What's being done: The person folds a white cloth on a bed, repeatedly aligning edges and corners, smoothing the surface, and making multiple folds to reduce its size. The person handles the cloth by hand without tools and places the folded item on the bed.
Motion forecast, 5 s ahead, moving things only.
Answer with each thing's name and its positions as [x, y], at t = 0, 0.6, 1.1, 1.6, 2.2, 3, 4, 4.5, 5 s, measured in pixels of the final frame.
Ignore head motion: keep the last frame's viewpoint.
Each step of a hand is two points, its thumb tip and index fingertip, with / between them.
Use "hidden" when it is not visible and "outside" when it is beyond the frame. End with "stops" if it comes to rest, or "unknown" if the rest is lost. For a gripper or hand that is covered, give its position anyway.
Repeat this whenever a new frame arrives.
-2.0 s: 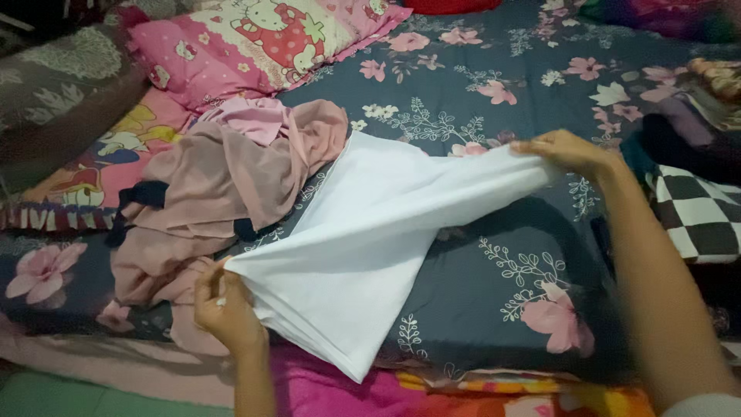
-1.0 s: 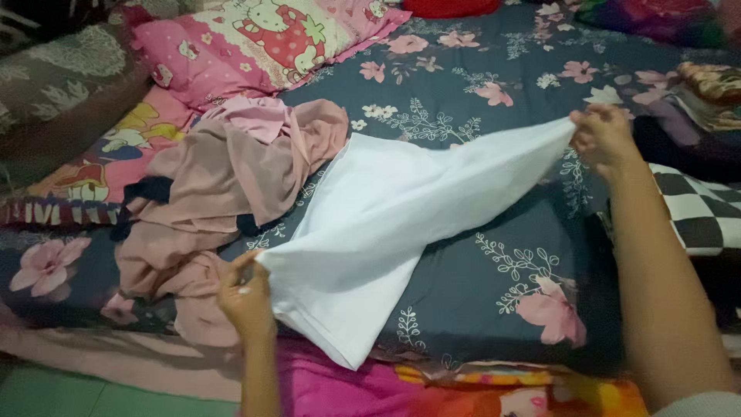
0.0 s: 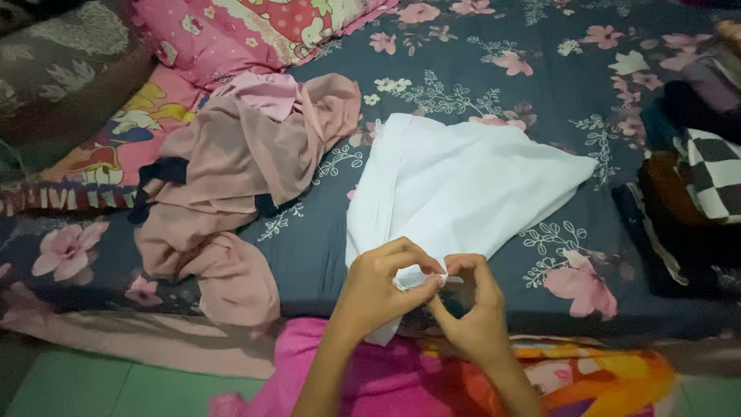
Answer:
white cloth: [446, 191] [451, 188] [444, 207] [434, 206] [442, 197] [454, 205] [431, 155] [456, 236] [426, 239]
left hand: [438, 279]/[432, 270] [427, 285]/[428, 252] [357, 270]/[353, 244] [252, 251]/[245, 237] [234, 255]/[226, 250] [325, 233]/[331, 226] [268, 204]/[272, 199] [166, 295]/[162, 293] [270, 258]/[269, 251]
right hand: [428, 287]/[449, 269] [466, 270]/[475, 263] [517, 264]/[527, 262] [630, 274]/[639, 279] [664, 255]/[673, 260] [614, 217]/[593, 210] [643, 200]/[625, 194] outside [583, 232]/[567, 229]

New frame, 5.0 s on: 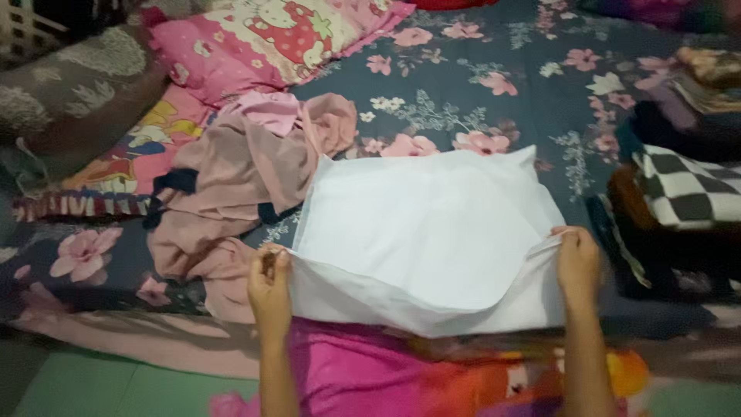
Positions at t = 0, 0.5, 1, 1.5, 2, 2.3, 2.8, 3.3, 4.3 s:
white cloth: [426, 241] [450, 247] [439, 223] [421, 225] [421, 236] [421, 235] [424, 237] [430, 239] [434, 235]
left hand: [284, 256]/[283, 250] [300, 268]/[301, 262] [327, 282]/[327, 280] [338, 281]/[334, 275] [321, 305]/[320, 298] [318, 300]/[316, 293] [320, 296]/[319, 293] [317, 303]/[316, 299] [293, 312]/[289, 320]
right hand: [570, 237]/[557, 234] [375, 173]/[376, 158] [364, 167]/[362, 168] [362, 184]/[357, 188] [348, 159]/[339, 152] [349, 169]/[336, 168] [368, 187]/[351, 183] [391, 213]/[379, 197] [401, 213]/[390, 212]

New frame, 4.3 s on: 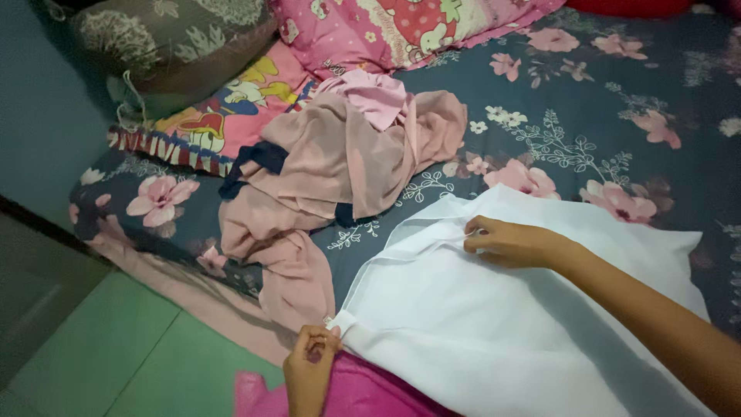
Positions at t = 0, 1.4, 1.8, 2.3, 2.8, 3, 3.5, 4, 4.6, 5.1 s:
white cloth: [521, 301] [545, 281] [537, 306] [521, 312] [518, 311] [526, 323] [530, 330] [518, 324] [531, 284] [518, 302]
left hand: [337, 334]/[330, 339] [236, 118]/[221, 124] [208, 158]/[200, 163] [259, 228]/[248, 220] [281, 265]/[280, 251] [319, 289]/[323, 276] [408, 300]/[409, 301] [379, 279]/[385, 270] [294, 186]/[291, 185] [257, 197]/[252, 197]
right hand: [484, 258]/[473, 252] outside outside [732, 311]/outside [723, 281]/[729, 276] [710, 283]/[711, 272] [599, 308]/[596, 295] [645, 291]/[639, 277] outside outside

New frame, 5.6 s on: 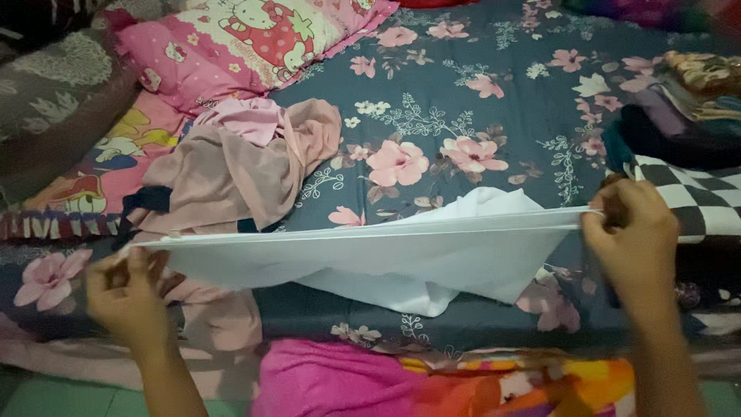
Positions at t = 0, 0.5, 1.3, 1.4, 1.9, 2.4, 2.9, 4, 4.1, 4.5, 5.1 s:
white cloth: [399, 253] [405, 254] [390, 272] [391, 267] [396, 258] [396, 261] [396, 263] [420, 17] [427, 0] [440, 119] [415, 135]
left hand: [136, 252]/[127, 256] [144, 256]/[139, 259] [151, 255]/[144, 256] [142, 258]/[136, 259] [144, 268]/[138, 271] [143, 274]/[136, 280] [146, 269]/[137, 272] outside outside [249, 124]/[245, 115] [276, 77]/[275, 75]
right hand: [593, 210]/[599, 205] [536, 317]/[538, 310] [525, 359]/[513, 345] [509, 330]/[515, 314] [528, 255]/[532, 245] [537, 276]/[539, 264] [565, 283]/[563, 271] outside outside [611, 118]/[607, 102] [538, 70]/[533, 59]

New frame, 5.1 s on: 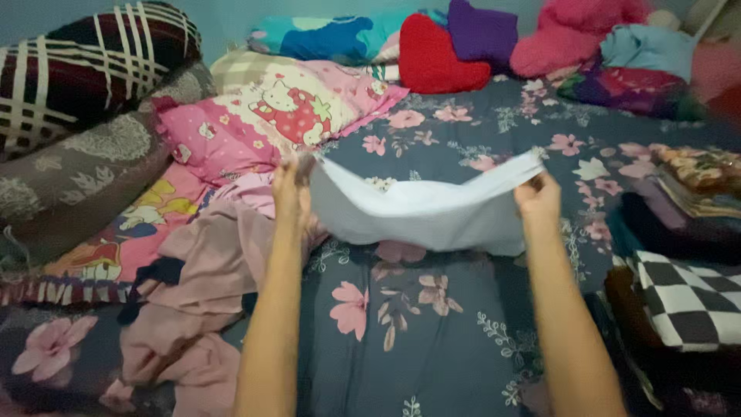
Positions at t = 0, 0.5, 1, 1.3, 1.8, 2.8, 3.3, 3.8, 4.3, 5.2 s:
white cloth: [423, 214] [449, 266] [453, 333] [452, 341] [439, 323] [444, 322] [462, 328] [470, 333] [467, 332] [459, 327]
left hand: [293, 158]/[292, 155] [210, 271]/[200, 272] [175, 363]/[163, 361] [183, 355]/[182, 345] [290, 316]/[286, 317] [317, 318]/[310, 320] [344, 344]/[324, 313] [344, 341]/[338, 319] [371, 340]/[368, 313] [358, 352]/[354, 346]
right hand: [542, 158]/[537, 148] [720, 292]/[734, 294] outside [734, 394]/[724, 399] [580, 335]/[585, 332] [368, 271]/[366, 257] [410, 331]/[411, 318] [403, 332]/[399, 314] [401, 347]/[398, 332] [405, 340]/[400, 328]

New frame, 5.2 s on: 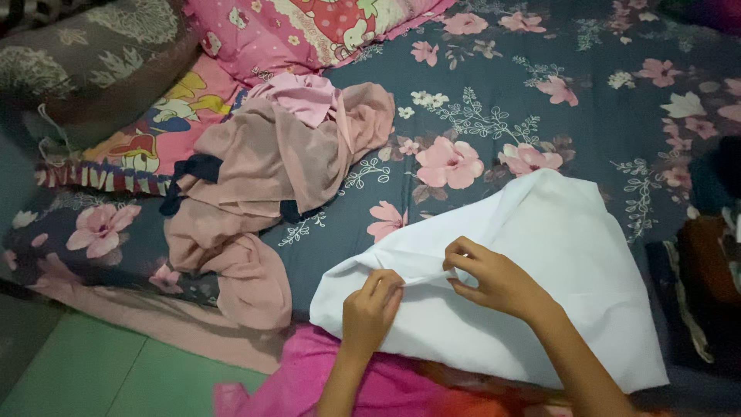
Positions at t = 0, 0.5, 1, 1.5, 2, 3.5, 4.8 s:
white cloth: [515, 278] [520, 279] [517, 282] [484, 281] [448, 260] [429, 253] [437, 254]
left hand: [400, 291]/[396, 284] [419, 301]/[413, 288] [419, 296]/[411, 286] [259, 282]/[268, 284] [254, 294]/[273, 295] [270, 315]/[278, 329] [264, 329]/[266, 322]
right hand: [452, 285]/[448, 272] [450, 296]/[445, 282] [444, 297]/[444, 287] [480, 153]/[487, 162] [450, 98]/[448, 87] [567, 290]/[560, 266] [539, 277]/[530, 261]

